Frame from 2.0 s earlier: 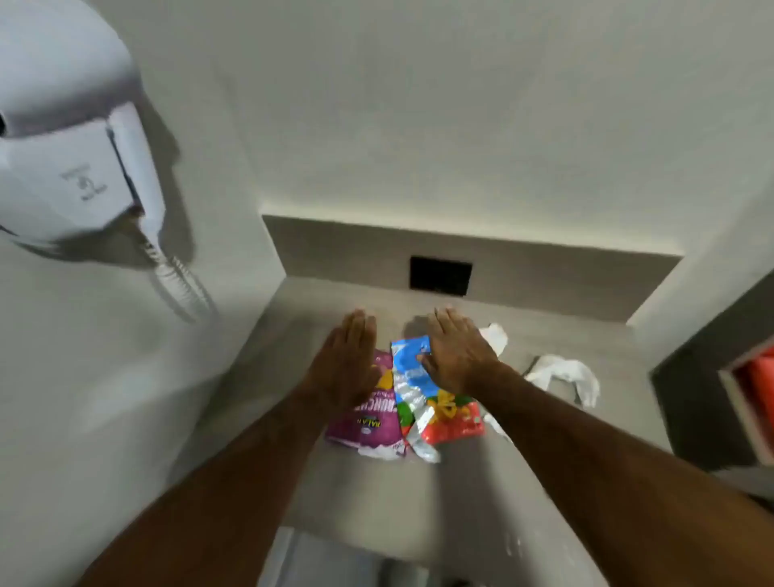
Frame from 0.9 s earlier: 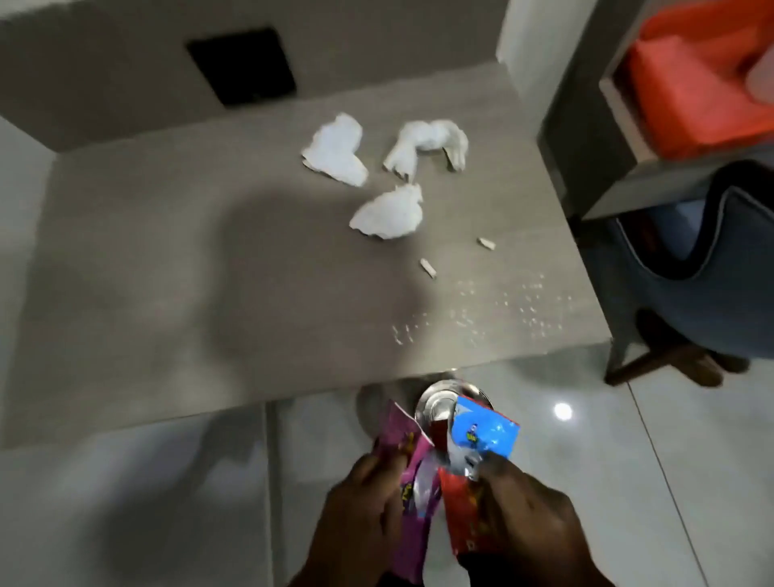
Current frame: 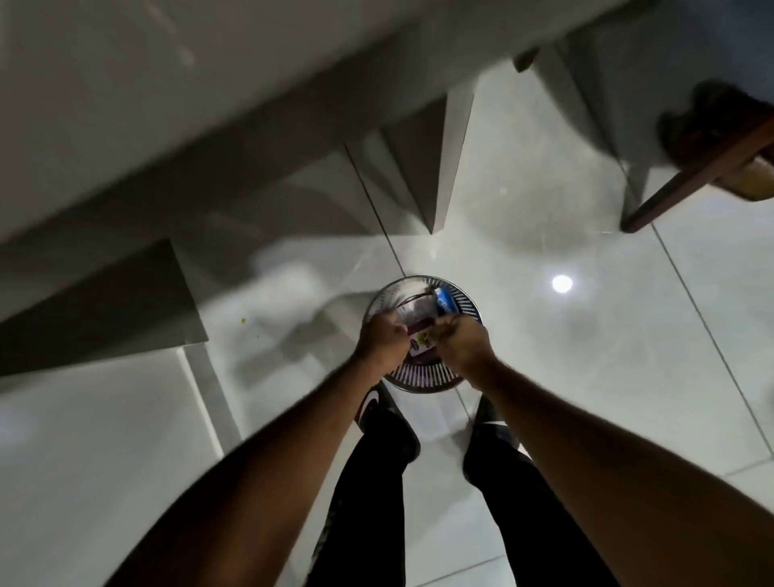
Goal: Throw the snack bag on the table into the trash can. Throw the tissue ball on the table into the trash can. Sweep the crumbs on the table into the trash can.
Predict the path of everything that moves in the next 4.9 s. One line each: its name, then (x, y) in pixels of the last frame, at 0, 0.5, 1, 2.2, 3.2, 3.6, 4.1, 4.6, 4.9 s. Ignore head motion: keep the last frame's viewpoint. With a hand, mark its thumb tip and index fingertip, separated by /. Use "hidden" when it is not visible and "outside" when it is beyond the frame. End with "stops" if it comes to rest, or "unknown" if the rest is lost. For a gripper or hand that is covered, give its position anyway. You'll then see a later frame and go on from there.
flat crumpled white tissue: outside outside outside (400, 353) hidden hidden hidden hidden hidden
curved white tissue: outside outside outside (491, 373) hidden hidden hidden hidden hidden
crumpled white tissue: outside outside outside (409, 393) hidden hidden hidden hidden hidden
small white stick: outside outside outside outside outside outside hidden (414, 370) hidden
short white stub: outside outside outside outside outside outside hidden (500, 362) hidden

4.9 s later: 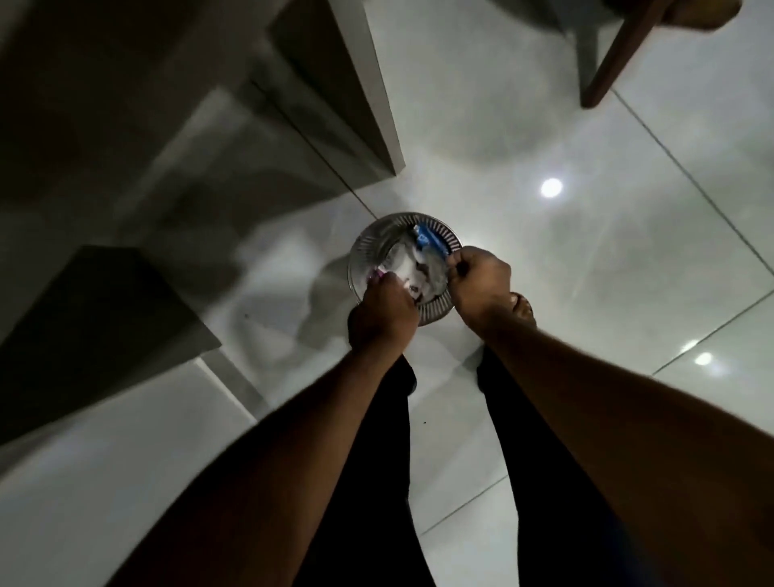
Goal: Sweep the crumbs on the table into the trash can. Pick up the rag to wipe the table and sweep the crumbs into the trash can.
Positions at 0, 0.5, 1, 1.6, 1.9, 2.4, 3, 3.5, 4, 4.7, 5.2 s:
pink-orange rag: hidden hidden hidden hidden hidden outside (465, 250) (506, 240) hidden (286, 238) outside
perforated metal trash can: (406, 267) (406, 267) (406, 267) (406, 267) (406, 267) (406, 267) (406, 270) (423, 264) (339, 341) (140, 544) (149, 444)
left hand: (404, 292)/(401, 291) (514, 180)/(498, 124) unknown
right hand: (455, 267)/(446, 271) (522, 185)/(512, 164) unknown

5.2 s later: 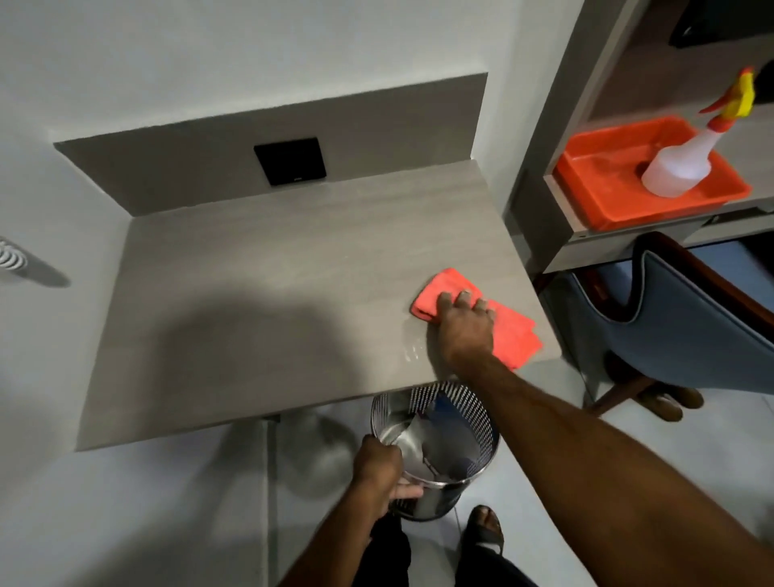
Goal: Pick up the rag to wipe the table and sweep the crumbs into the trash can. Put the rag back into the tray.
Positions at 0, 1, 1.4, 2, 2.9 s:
pink-orange rag: (475, 317) (480, 473) (472, 475) (537, 427) (678, 187)
perforated metal trash can: (433, 442) (449, 463) (448, 469) (484, 472) hidden
left hand: (393, 455)/(398, 443) (428, 470)/(424, 468) (430, 483)/(433, 482) (533, 426)/(532, 428) (648, 131)/(664, 107)
right hand: (438, 326)/(451, 300) (492, 487)/(487, 458) (482, 486)/(484, 456) (495, 461)/(554, 436) (693, 222)/(741, 209)

